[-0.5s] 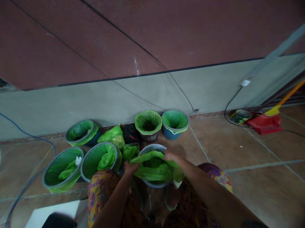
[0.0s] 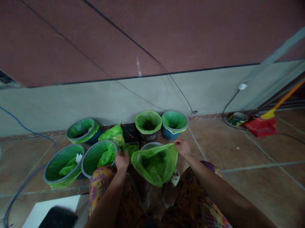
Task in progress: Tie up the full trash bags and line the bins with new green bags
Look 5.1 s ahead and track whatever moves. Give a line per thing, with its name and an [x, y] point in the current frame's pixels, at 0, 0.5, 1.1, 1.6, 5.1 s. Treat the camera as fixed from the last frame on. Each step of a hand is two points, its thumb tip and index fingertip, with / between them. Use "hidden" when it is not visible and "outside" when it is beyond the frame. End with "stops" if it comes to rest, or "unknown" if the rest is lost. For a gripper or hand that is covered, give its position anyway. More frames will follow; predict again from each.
full green drawstring trash bag: [154, 165] [155, 163] [156, 162] [155, 160] [150, 172]
left hand: [127, 152]/[122, 151] [132, 161]/[133, 164] [137, 145]/[138, 145] [145, 135]/[146, 138] [147, 155]/[151, 154]
right hand: [176, 144]/[173, 143] [174, 145]/[173, 146] [167, 137]/[166, 139] [148, 133]/[146, 128] [149, 156]/[146, 154]

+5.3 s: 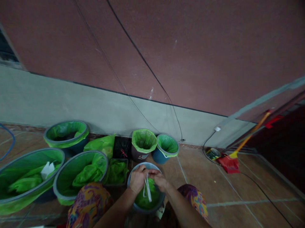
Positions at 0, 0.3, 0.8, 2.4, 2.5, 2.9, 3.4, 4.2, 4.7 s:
right hand: [147, 176]/[146, 176] [150, 171]/[147, 172] [152, 170]/[148, 165] [152, 168]/[153, 173] [153, 168]/[153, 173] [151, 168]/[149, 169] [147, 166]/[143, 157] [153, 179]/[150, 181] [150, 171]/[145, 173]

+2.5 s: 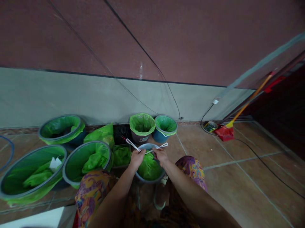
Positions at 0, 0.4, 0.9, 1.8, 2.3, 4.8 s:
full green drawstring trash bag: [149, 167] [151, 167] [151, 168] [151, 168] [151, 168] [149, 158]
left hand: [145, 150]/[145, 155] [151, 154]/[150, 151] [151, 151]/[151, 153] [149, 152]/[149, 152] [146, 153]/[148, 152] [149, 150]/[148, 149]
right hand: [152, 148]/[153, 152] [150, 148]/[148, 149] [146, 147]/[140, 140] [153, 157]/[150, 159] [149, 151]/[145, 153] [151, 157]/[147, 151]

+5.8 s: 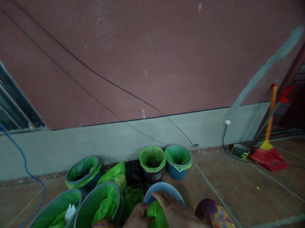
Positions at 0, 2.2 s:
full green drawstring trash bag: [156, 215] [110, 159]
empty green trash bag: [132, 198] [136, 206]
left hand: [156, 222]/[157, 226] [111, 161]/[111, 161]
right hand: outside/[151, 197] [134, 196]/[132, 194]

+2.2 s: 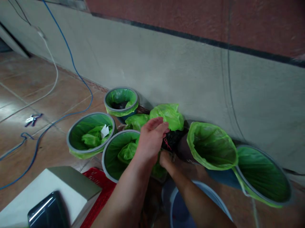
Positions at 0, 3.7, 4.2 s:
empty green trash bag: [159, 168] [137, 126] [209, 227]
left hand: [170, 122]/[165, 120] [191, 143]/[207, 141] outside

